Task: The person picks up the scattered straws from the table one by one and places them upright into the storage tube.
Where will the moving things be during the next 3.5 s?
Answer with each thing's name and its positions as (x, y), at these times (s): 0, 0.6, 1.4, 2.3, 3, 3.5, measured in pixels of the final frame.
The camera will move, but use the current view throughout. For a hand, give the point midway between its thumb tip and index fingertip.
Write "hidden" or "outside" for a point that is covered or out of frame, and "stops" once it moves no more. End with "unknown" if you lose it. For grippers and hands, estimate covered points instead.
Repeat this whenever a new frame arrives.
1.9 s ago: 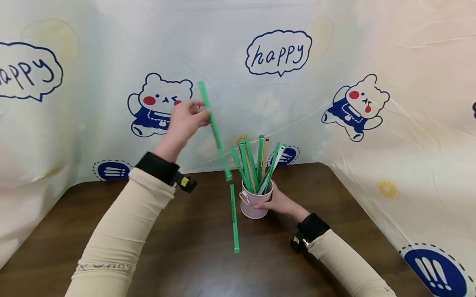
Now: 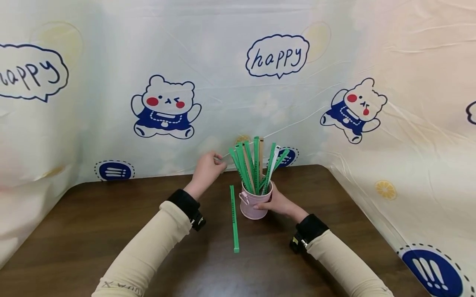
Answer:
green wrapped straw: (234, 219) (234, 219) (231, 218) (220, 129) (256, 165) (257, 168)
left hand: (219, 163) (224, 191) (224, 199) (211, 115) (247, 153) (247, 162)

